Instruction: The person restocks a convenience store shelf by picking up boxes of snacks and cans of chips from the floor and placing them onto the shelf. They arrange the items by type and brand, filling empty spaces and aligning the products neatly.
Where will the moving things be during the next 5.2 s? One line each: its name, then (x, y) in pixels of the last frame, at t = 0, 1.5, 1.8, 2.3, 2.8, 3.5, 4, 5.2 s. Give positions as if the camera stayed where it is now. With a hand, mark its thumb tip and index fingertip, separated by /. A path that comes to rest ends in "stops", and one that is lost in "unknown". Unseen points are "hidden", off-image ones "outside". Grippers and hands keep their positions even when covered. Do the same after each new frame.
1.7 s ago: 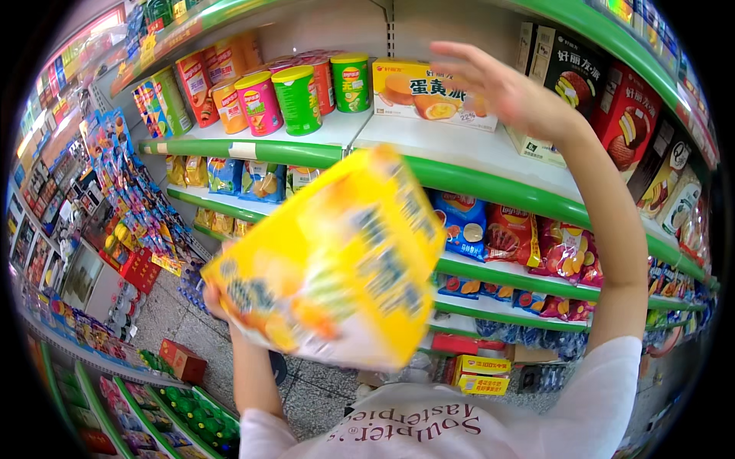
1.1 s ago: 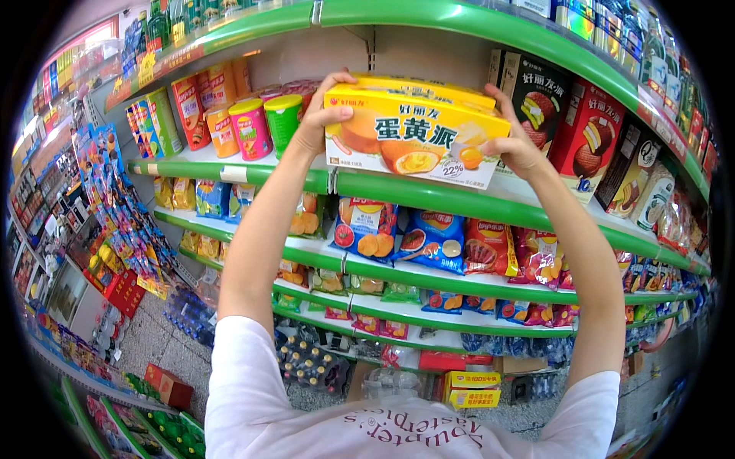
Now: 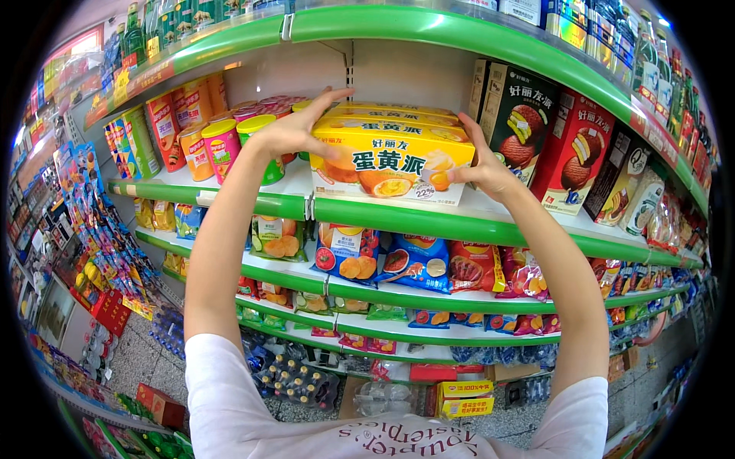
yellow egg-yolk pie box: (390, 164) (369, 153) (381, 156) (390, 164) stops
yellow egg-yolk pie box: (393, 119) (408, 132) stops
brown and gold Q cake box: (620, 181) (620, 181) (620, 181) (620, 181) (620, 181) (616, 177) (624, 250) (627, 219)
left hand: (337, 161)/(350, 91) (449, 175)/(454, 133) (448, 164)/(443, 130) (543, 228)/(550, 191) (604, 226)/(596, 182) (617, 189)/(593, 161) (600, 248)/(625, 230) (624, 265)/(607, 243)
right hand: (450, 178)/(457, 117) (446, 383)/(454, 361) (449, 420)/(451, 404) (556, 408)/(555, 395) (625, 274)/(627, 255) (611, 200)/(616, 185) (621, 238)/(633, 222) (650, 234)/(655, 200)

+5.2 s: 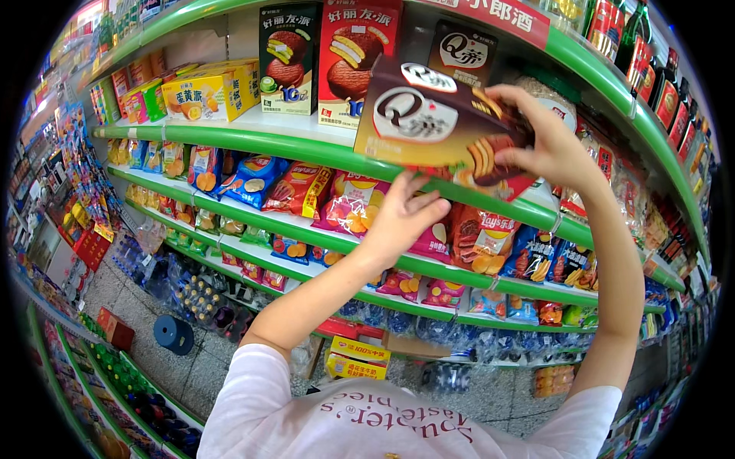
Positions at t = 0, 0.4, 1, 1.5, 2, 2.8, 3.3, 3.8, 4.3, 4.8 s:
brown and gold Q cake box: (448, 132) (432, 124) (425, 133) stops
short red chip can: hidden hidden hidden hidden (171, 89) (171, 89) (171, 89) (171, 89) (171, 89) (193, 88)
left hand: (444, 200)/(426, 170) (371, 201)/(362, 180) (314, 184)/(302, 162) (201, 101)/(192, 83) (158, 91)/(156, 76) (162, 95)/(156, 84) (160, 103)/(147, 72) (106, 154)/(95, 132) (114, 140)/(105, 115) (147, 98)/(145, 79)
right hand: (501, 157)/(491, 94) (468, 131)/(459, 90) (464, 135)/(456, 97) (439, 105)/(435, 71) (247, 52)/(279, 64) (263, 51)/(274, 56) (273, 50)/(287, 45) (215, 84)/(226, 66) (151, 122)/(172, 90) (155, 60)/(173, 57)

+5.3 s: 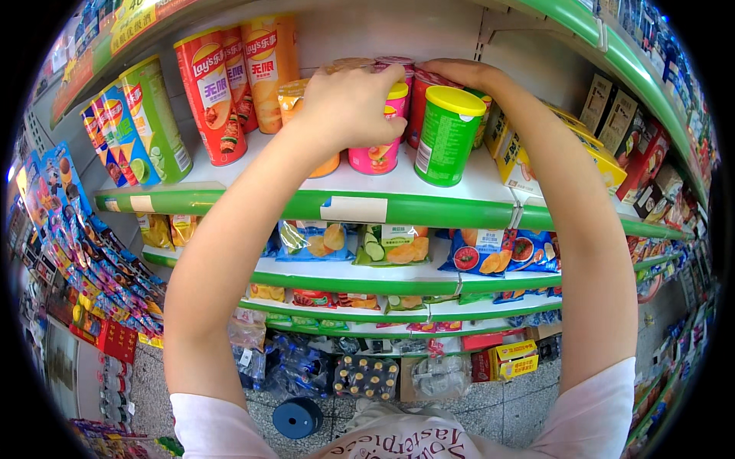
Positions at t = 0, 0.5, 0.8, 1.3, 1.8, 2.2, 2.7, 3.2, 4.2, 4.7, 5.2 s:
yellow egg-yolk pie box: (563, 170) (563, 170) (563, 170) (563, 170) (563, 170) (563, 170) (563, 170) (563, 170) (536, 160) (527, 161) (507, 158)
yellow egg-yolk pie box: (591, 149) (591, 149) (591, 149) (591, 149) (591, 149) (591, 149) (591, 149) (591, 149) (551, 117) (530, 112) (508, 102)
yellow egg-yolk pie box: (577, 130) (577, 130) (577, 130) (577, 130) (577, 130) (577, 130) (577, 130) (577, 130) (547, 104) (520, 96) (499, 90)
short green chip can with yellow lid: (448, 135) (448, 135) (448, 135) (448, 135) (448, 135) (451, 137) (412, 130) (422, 131) stops
short green chip can with yellow lid: (482, 117) hidden hidden hidden (432, 81) (446, 89) stops
short pink chip can: (378, 132) (368, 133) (365, 138) (362, 135) (345, 139) (355, 132) stops
short red chip can: (423, 109) (419, 109) (415, 114) (407, 111) (392, 109) (402, 118) hidden hidden (523, 115) stops
short orange chip can: (308, 129) (308, 129) (309, 140) (301, 139) (292, 146) (293, 133) stops
left hand: (395, 121)/(389, 84) (385, 117)/(380, 78) (411, 107)/(402, 64) (381, 109)/(389, 75) (365, 116)/(370, 70) (407, 99)/(402, 71) (368, 88)/(389, 70) (441, 79)/(448, 40) (553, 175)/(536, 107) (550, 176)/(530, 111) (531, 169)/(513, 102)
right hand: (417, 65)/(419, 82) (419, 67)/(425, 82) (417, 68)/(411, 69) (395, 67)/(403, 78) (380, 57)/(388, 67) (446, 118)/(450, 70) (394, 138)/(424, 85) (627, 149)/(616, 149) (575, 106)/(547, 106) (543, 101)/(532, 99) (520, 91)/(512, 91)

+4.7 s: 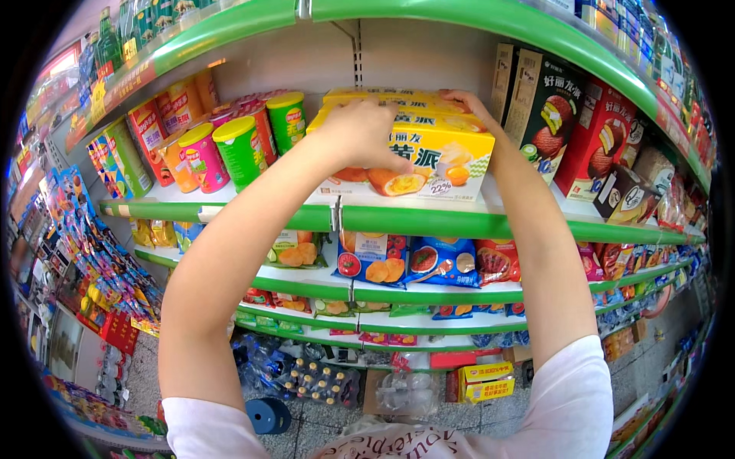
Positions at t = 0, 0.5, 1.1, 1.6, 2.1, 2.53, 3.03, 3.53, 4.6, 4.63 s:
yellow egg-yolk pie box: (404, 161) (373, 160) (362, 159) (347, 154) stops
yellow egg-yolk pie box: (404, 108) (379, 103) (377, 108) (351, 102) stops
yellow egg-yolk pie box: (396, 94) (376, 94) (369, 94) stops
dark green matcha pie box: (546, 117) (546, 117) (546, 117) (542, 119) (539, 118) (562, 139) (572, 241) (561, 164) (518, 165) (517, 164)
dark green matcha pie box: (503, 83) (503, 83) (503, 83) (503, 83) (503, 83) (503, 83) (503, 83) (503, 83) (533, 91) (532, 90)
left hand: (404, 172)/(387, 106) (370, 167)/(359, 103) (353, 166)/(344, 103) (532, 115)/(474, 74) (529, 143)/(490, 112) (535, 184)/(510, 132) (521, 233)/(543, 247) (502, 162)/(490, 110) (486, 160)/(466, 113) (485, 161)/(465, 113)
right hand: (441, 93)/(434, 94) (417, 89)/(411, 91) (459, 88)/(445, 106) (543, 164)/(550, 145) (534, 175)/(534, 149) (565, 192)/(571, 163) (629, 226)/(589, 212) (594, 175)/(590, 128) (524, 76)/(543, 60) (519, 73)/(543, 54)

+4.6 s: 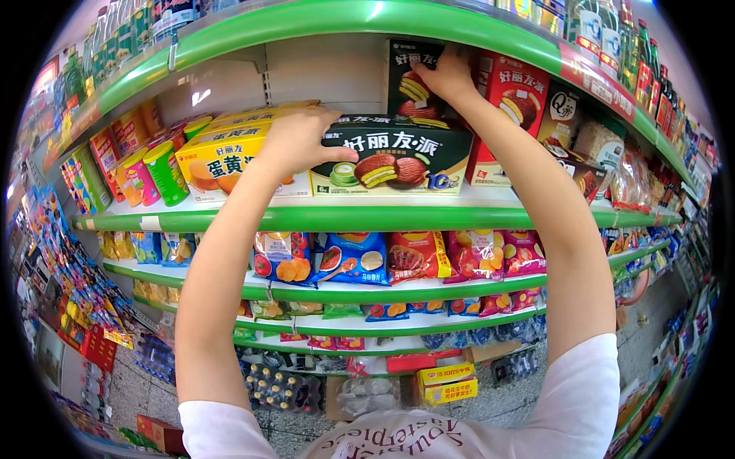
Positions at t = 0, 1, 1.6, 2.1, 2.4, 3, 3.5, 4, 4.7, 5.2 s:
dark green matcha pie box: (390, 155) (389, 161) (390, 159) (386, 160) (359, 164) (386, 163) (379, 166) (392, 169) (386, 163) (387, 162)
dark green matcha pie box: (419, 80) (424, 88) (421, 88) (431, 116) (461, 178) (496, 127) (504, 137) (458, 100) (450, 120) (421, 120)
left hand: (353, 156)/(336, 115) (352, 160)/(338, 115) (352, 162)/(338, 113) (351, 160)/(337, 119) (351, 159)/(338, 117) (346, 165)/(335, 110) (344, 174)/(331, 116) (344, 192)/(324, 133) (331, 185)/(325, 128) (334, 185)/(326, 131)
right hand: (403, 66)/(435, 43) (422, 88)/(449, 44) (440, 105)/(443, 53) (479, 148)/(496, 98) (513, 220)/(540, 210) (577, 132)/(589, 80) (636, 168)/(646, 96) (584, 91)/(550, 21) (455, 103)/(432, 122) (433, 139)/(408, 98)

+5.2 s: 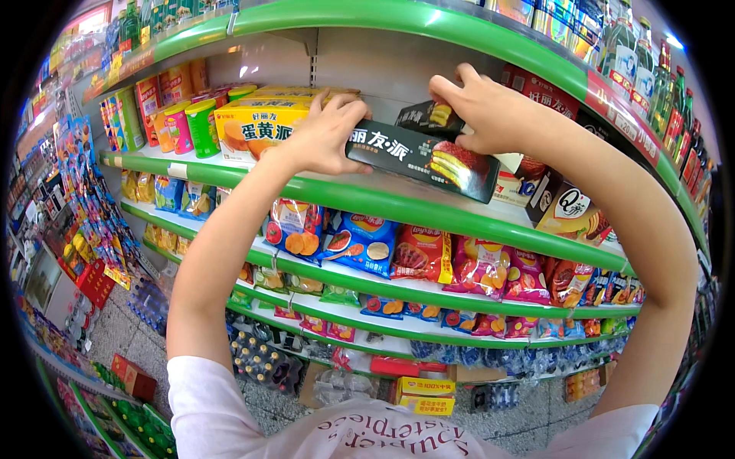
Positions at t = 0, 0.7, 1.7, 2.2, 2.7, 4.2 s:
dark green matcha pie box: (454, 124) (424, 101) (409, 107) (409, 109) hidden hidden
left hand: (361, 168)/(365, 117) (376, 161)/(374, 110) (384, 143)/(377, 103) (378, 143)/(390, 94) (370, 149)/(385, 99) (522, 102)/(479, 77)
right hand: (461, 144)/(445, 101) (474, 115)/(478, 91) (412, 110)/(425, 119) (409, 111)/(425, 118) (427, 101)/(446, 96) (527, 377)/(527, 366)

